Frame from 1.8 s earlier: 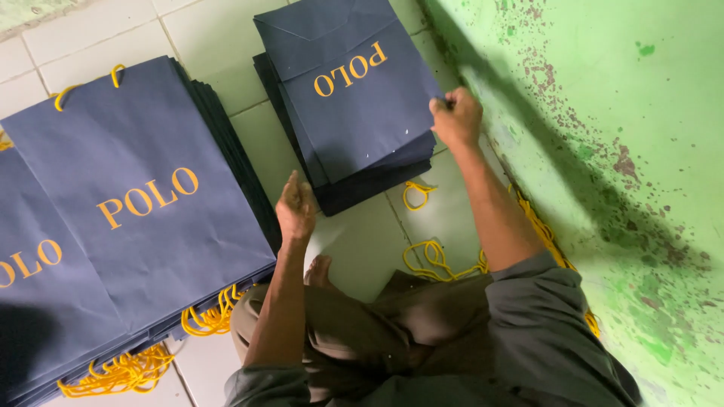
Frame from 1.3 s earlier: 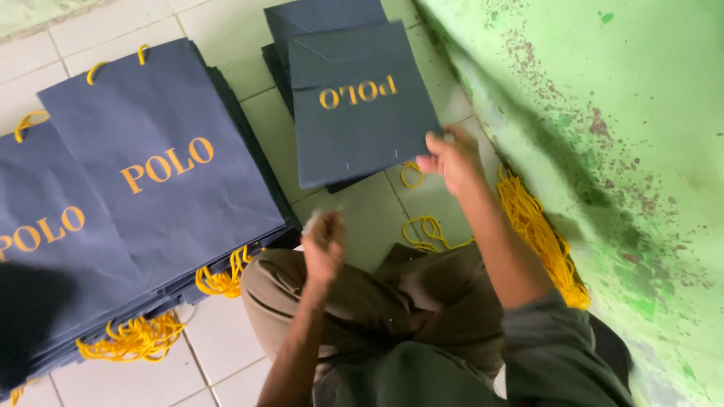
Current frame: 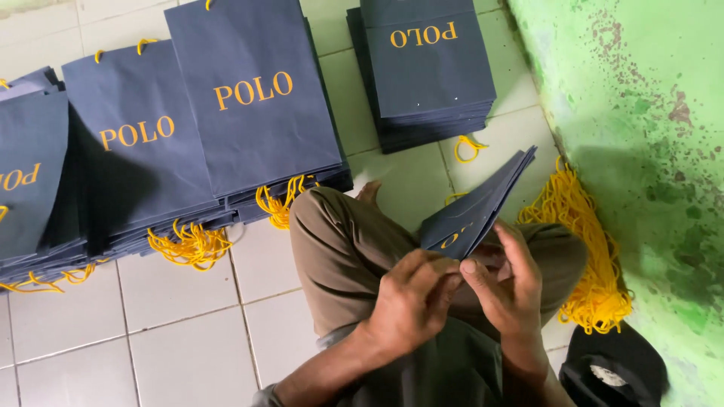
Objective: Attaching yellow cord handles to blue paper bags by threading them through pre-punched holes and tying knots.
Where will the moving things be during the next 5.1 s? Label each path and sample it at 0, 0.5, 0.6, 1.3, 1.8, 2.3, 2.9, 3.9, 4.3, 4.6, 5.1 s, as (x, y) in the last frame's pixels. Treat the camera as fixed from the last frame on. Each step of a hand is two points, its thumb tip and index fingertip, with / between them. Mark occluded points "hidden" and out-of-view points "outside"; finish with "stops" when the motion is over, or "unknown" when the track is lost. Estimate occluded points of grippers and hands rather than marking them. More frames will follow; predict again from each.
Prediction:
blue POLO paper bag: (475, 209) (454, 207) (454, 201) (366, 191) (364, 156) (415, 103) (423, 165) (411, 196) (404, 197) (401, 198) (424, 207)
yellow cord handle: (462, 201) (462, 201) (462, 201) (462, 201) (440, 207) (519, 164) (449, 215) (446, 243) hidden hidden hidden
left hand: (453, 283)/(455, 264) (429, 278)/(429, 237) (398, 251)/(401, 218) (367, 318)/(352, 244) (348, 166)/(357, 161) (375, 154)/(376, 106) (394, 213)/(382, 166) (412, 278)/(417, 233) (417, 283)/(424, 233) (422, 288)/(423, 236) (438, 301)/(449, 249)
right hand: (469, 269)/(485, 219) (466, 264)/(463, 250) (466, 255)/(466, 243) (414, 228)/(421, 230) (456, 209)/(456, 206) (530, 156)/(533, 149) (450, 218)/(452, 210) (432, 239)/(435, 236) (440, 238)/(453, 249) (441, 245)/(439, 245) (452, 256)/(452, 258)

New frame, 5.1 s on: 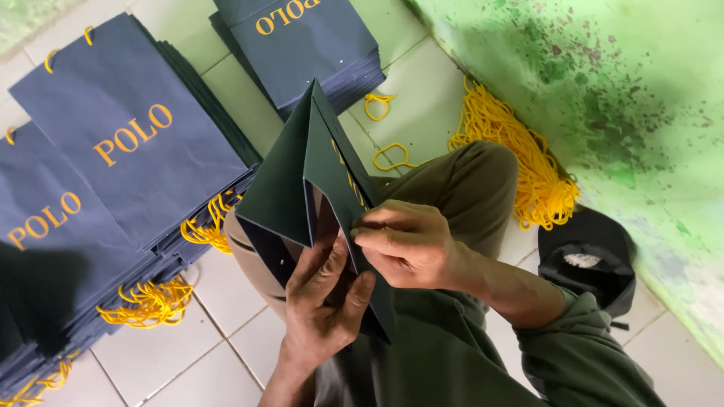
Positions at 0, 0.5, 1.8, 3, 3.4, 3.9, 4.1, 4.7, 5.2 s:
blue POLO paper bag: (315, 198) (315, 203) (353, 198) (321, 196) (317, 200) (312, 197) (317, 196) (314, 194) (323, 187)
yellow cord handle: hidden (390, 250) hidden (374, 207) (342, 220) (356, 217) (361, 216) (376, 212) hidden
left hand: (369, 278)/(352, 228) (365, 295)/(354, 253) (393, 246)/(388, 233) (343, 243)/(344, 230) (341, 242)/(343, 226) (346, 240)/(342, 219) (341, 238)/(344, 211) (350, 207)/(350, 205) (353, 209)/(358, 205)
right hand: (361, 232)/(353, 237) (364, 251)/(365, 252) (407, 229)/(402, 217) (349, 225)/(342, 219) (353, 224)/(341, 212) (350, 211)/(340, 202) (351, 207)/(340, 198) (361, 199)/(345, 157) (365, 201)/(356, 186)

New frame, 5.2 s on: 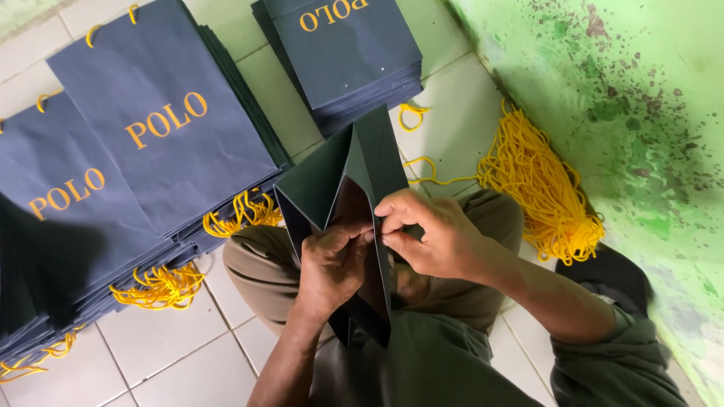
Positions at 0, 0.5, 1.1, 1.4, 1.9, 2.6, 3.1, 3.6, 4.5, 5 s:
blue POLO paper bag: (345, 209) (345, 213) (348, 199) (354, 195) (359, 195) (359, 187) (350, 184) (347, 185) (351, 198) (361, 203)
yellow cord handle: hidden hidden (382, 213) (403, 197) (380, 205) (375, 189) (378, 196) (371, 200) (375, 213) (384, 217)
left hand: (372, 234)/(377, 231) (376, 237)/(381, 235) (358, 219)/(363, 217) (362, 217)/(379, 227) (356, 205)/(358, 209) (378, 205)/(380, 208) (372, 198)/(375, 200) (368, 198)/(375, 195) (378, 217)/(375, 213) (364, 224)/(364, 221)
right hand: (386, 230)/(380, 215) (389, 228)/(375, 209) (393, 223)/(388, 194) (390, 218)/(365, 205) (397, 207)/(400, 210) (395, 189)/(370, 188) (384, 194)/(375, 192) (378, 193)/(368, 194) (377, 213)/(374, 207) (397, 207)/(388, 205)

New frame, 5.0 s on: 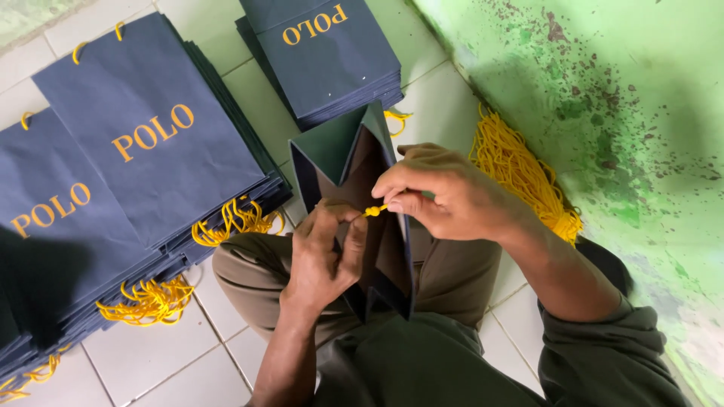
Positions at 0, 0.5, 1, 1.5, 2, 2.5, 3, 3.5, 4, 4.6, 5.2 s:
blue POLO paper bag: (353, 198) (352, 196) (342, 198) (339, 204) (323, 206) (322, 214) (312, 208) (306, 210) (296, 198) (296, 211) (295, 208)
yellow cord handle: (376, 210) (381, 210) (361, 218) (364, 215) (341, 211) (344, 187) (331, 192) (331, 199) (378, 184) (337, 208) (336, 191)
left hand: (357, 218)/(357, 215) (380, 220)/(377, 214) (365, 237)/(353, 222) (355, 230)/(355, 227) (400, 247)/(363, 212) (319, 228)/(322, 249) (316, 247)/(306, 263) (315, 248)/(305, 262) (273, 233)/(266, 242) (299, 254)/(297, 237) (332, 269)/(330, 255)
right hand: (388, 200)/(379, 198) (382, 200)/(391, 200) (372, 202)/(381, 202) (367, 193)/(372, 192) (353, 178)/(351, 164) (385, 184)/(388, 180) (355, 191)/(356, 162) (358, 218)/(357, 223) (486, 190)/(480, 188) (397, 280)/(390, 279) (343, 246)/(345, 245)

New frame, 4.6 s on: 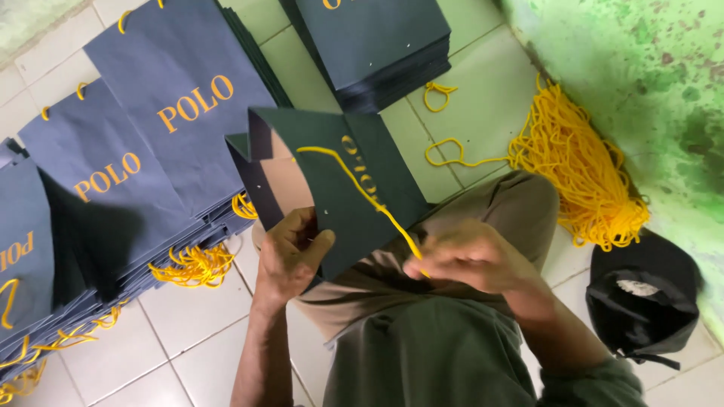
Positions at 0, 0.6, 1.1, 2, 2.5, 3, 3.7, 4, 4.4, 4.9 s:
blue POLO paper bag: (328, 192) (327, 190) (329, 183) (342, 175) (334, 181) (334, 193) (341, 191) (344, 186) (349, 183) (364, 174)
yellow cord handle: (368, 194) (368, 176) (377, 170) (390, 166) (385, 164) (373, 170) (376, 166) (384, 170) (396, 173) (415, 148)
left hand: (329, 237)/(328, 219) (360, 255)/(359, 241) (375, 258)/(373, 238) (384, 250)/(387, 227) (391, 247)/(386, 222) (370, 242)/(373, 236) (369, 226)/(377, 226) (378, 219)/(382, 224) (386, 216)/(399, 227) (400, 209)/(402, 217)
right hand: (426, 275)/(418, 274) (372, 234)/(374, 234) (375, 227)/(374, 223) (392, 208)/(380, 223) (393, 207)/(378, 209) (390, 220)/(384, 211) (396, 224)/(390, 198) (396, 224)/(395, 188) (404, 238)/(402, 200) (444, 197)/(414, 184)

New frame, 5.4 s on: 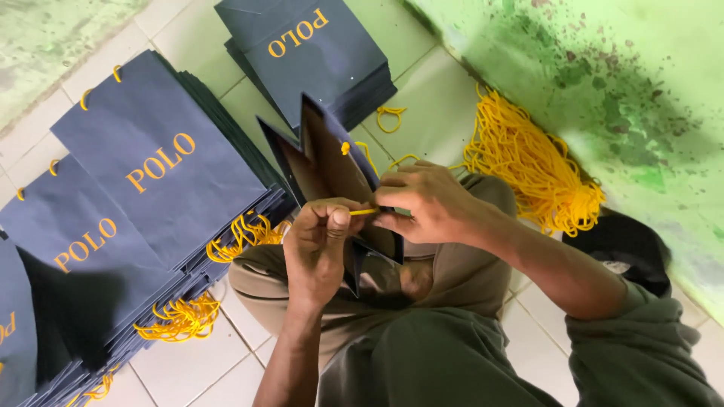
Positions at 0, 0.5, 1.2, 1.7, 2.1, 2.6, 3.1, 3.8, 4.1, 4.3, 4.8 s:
blue POLO paper bag: (328, 181) (327, 181) (293, 197) (287, 202) (281, 205) (288, 208) (293, 208) (307, 209) (309, 199) (296, 211) (296, 211)
yellow cord handle: (369, 161) (363, 167) (339, 170) (331, 177) (331, 176) (333, 183) (344, 179) (346, 179) (360, 171) (346, 188) (347, 186)
left hand: (341, 213)/(349, 221) (350, 207)/(356, 209) (347, 217)/(344, 208) (336, 213)/(336, 214) (329, 210)/(336, 208) (341, 216)/(349, 216) (343, 226)/(349, 229) (372, 236)/(365, 222) (368, 235)/(363, 230) (387, 254)/(351, 216) (354, 251)/(326, 212)
right hand: (377, 212)/(381, 212) (371, 210)/(376, 209) (358, 199)/(331, 201) (341, 207)/(341, 205) (344, 207)/(339, 210) (349, 215)/(349, 215) (357, 224)/(350, 220) (366, 222)/(369, 221) (370, 225)/(374, 221) (362, 233)/(359, 223) (368, 214)/(357, 217)

